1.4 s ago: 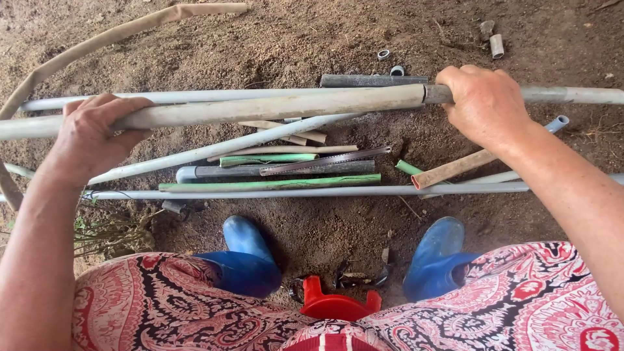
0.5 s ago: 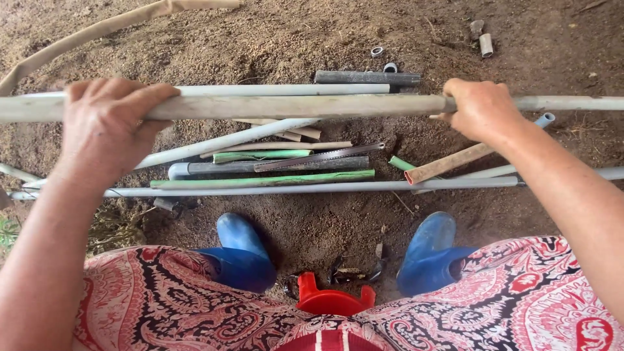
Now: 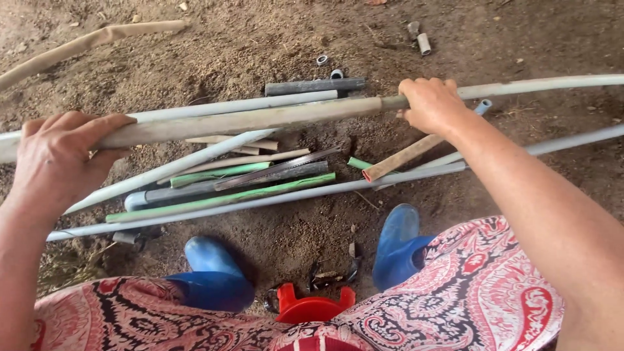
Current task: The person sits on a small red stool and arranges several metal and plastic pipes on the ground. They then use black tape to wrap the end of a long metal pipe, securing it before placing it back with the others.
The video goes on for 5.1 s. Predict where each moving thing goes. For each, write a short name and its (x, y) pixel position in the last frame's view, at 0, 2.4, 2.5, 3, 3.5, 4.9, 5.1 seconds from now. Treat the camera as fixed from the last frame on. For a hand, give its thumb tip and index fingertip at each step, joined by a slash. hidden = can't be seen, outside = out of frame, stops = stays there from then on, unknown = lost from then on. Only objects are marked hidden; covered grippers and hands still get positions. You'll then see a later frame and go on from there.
long beige jointed pipe: (361, 106) (374, 99) (397, 90) (368, 112) (366, 122) (286, 118) (260, 135)
left hand: (124, 155)/(127, 119) (181, 100)/(195, 83) (177, 109)/(183, 80) (202, 130)/(181, 111) (205, 144)/(191, 122) (201, 155)/(183, 127) (208, 163)/(203, 137)

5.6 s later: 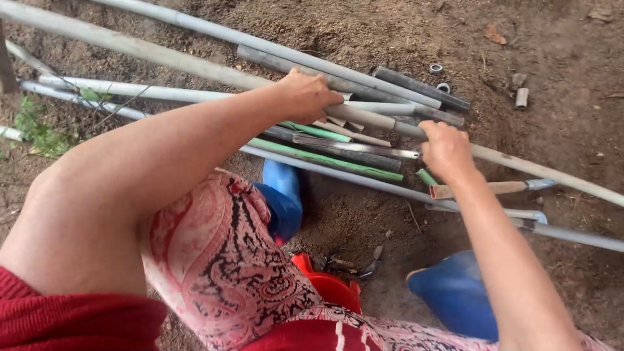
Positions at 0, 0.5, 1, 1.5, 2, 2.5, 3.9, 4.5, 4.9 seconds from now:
long beige jointed pipe: (378, 121) (350, 135) (348, 133) (348, 133) (348, 133) (348, 133) (348, 133) (344, 135) (352, 115)
pale blue plastic pipe: (200, 97) (200, 97) (209, 51) (202, 35) (221, 54) (199, 61) stops
black tape roll: hidden hidden hidden hidden hidden (471, 268) (478, 305) (363, 219) (362, 222)
left hand: (325, 118)/(334, 105) (303, 129)/(309, 117) (287, 107)/(300, 90) (251, 66)/(262, 56) (264, 80)/(264, 66) (315, 164)/(318, 151) (309, 152)/(307, 141) (311, 142)/(315, 122) (317, 118)/(324, 96)
right hand: (425, 146)/(417, 130) (389, 153)/(389, 136) (388, 109)/(389, 90) (358, 97)/(356, 78) (398, 120)/(399, 107) (441, 198)/(448, 191) (471, 294)/(477, 302) (355, 225)/(366, 207) (396, 162)/(403, 160)

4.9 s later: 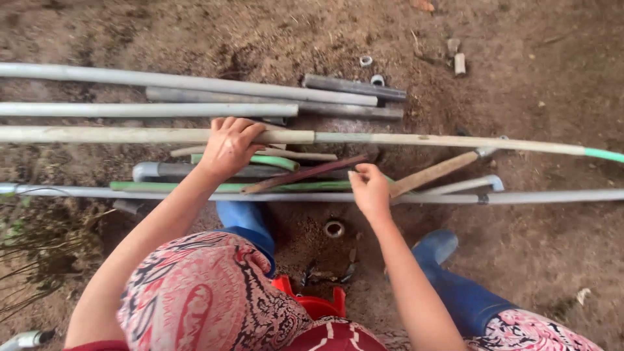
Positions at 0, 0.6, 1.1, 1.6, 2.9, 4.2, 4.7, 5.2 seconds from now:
long beige jointed pipe: (297, 137) (300, 99) (300, 100) (305, 140) (349, 123) (321, 181) stops
black tape roll: (334, 229) (334, 229) (334, 229) (334, 229) (334, 229) (338, 231) (336, 230) (319, 197)
left hand: (262, 148)/(263, 126) (271, 107)/(269, 92) (272, 110)/(269, 94) (275, 156)/(273, 138) (283, 148)/(280, 127) (313, 62)/(314, 43) (287, 141)/(282, 122) (304, 145)/(303, 135)
right hand: (350, 175)/(357, 169) (339, 164)/(341, 162) (331, 177)/(332, 172) (342, 181)/(342, 176) (424, 117)/(423, 125) (340, 248)/(339, 229) (339, 244)/(337, 222) (310, 215)/(324, 187)

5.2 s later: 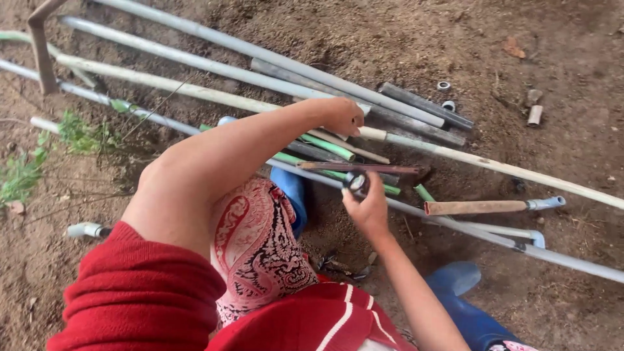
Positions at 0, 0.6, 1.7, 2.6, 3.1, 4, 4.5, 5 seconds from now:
black tape roll: (358, 183) (412, 151) (411, 145) (403, 147) (407, 142) (411, 148) (424, 129) (462, 101)
left hand: (360, 132)/(362, 123) (411, 150)/(415, 139) (412, 141)/(418, 123) (400, 141)/(404, 133) (410, 135)/(423, 123) (417, 134)/(437, 136) (428, 122)/(436, 109) (467, 88)/(479, 65)
right hand: (346, 193)/(366, 173) (404, 172)/(431, 144) (418, 161)/(422, 156) (407, 162)/(413, 154) (414, 160)/(419, 154) (413, 164)/(420, 155) (425, 150)/(429, 145) (465, 125)/(470, 114)

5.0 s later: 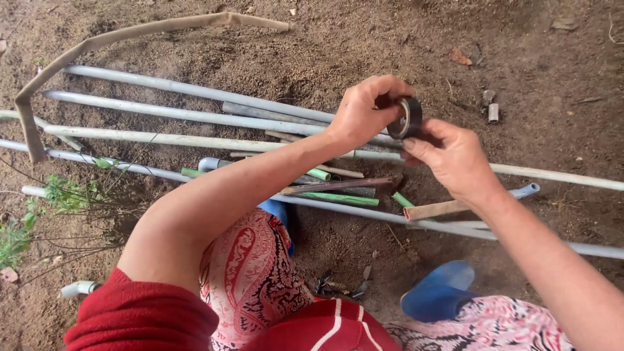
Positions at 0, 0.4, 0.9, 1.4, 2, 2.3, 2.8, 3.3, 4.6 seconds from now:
black tape roll: (405, 118) (398, 117) (407, 114) (410, 126) (417, 141) (414, 139) (411, 136) (411, 134) (414, 142)
left hand: (403, 108)/(408, 88) (397, 107)/(407, 89) (402, 105)/(408, 86) (411, 110)/(423, 95) (422, 126)/(432, 113) (420, 123)/(427, 111) (411, 122)/(418, 105) (408, 120)/(416, 108) (415, 123)/(419, 115)
right hand: (404, 140)/(407, 130) (397, 145)/(398, 130) (401, 139)/(402, 128) (410, 149)/(403, 143) (422, 149)/(408, 149) (410, 163)/(403, 151) (412, 161)/(403, 151) (416, 160)/(404, 144) (418, 168)/(405, 148)

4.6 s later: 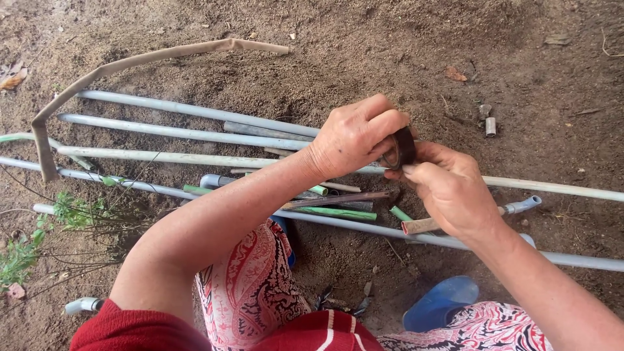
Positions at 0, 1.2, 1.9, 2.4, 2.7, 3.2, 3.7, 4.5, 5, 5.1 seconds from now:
left hand: (399, 130)/(402, 123) (398, 128)/(401, 120) (393, 128)/(398, 121) (392, 128)/(397, 124) (396, 132)/(394, 131) (396, 131)/(393, 130) (400, 134)/(397, 136) (401, 133)/(397, 139) (398, 134)/(395, 134) (397, 136)/(394, 135)

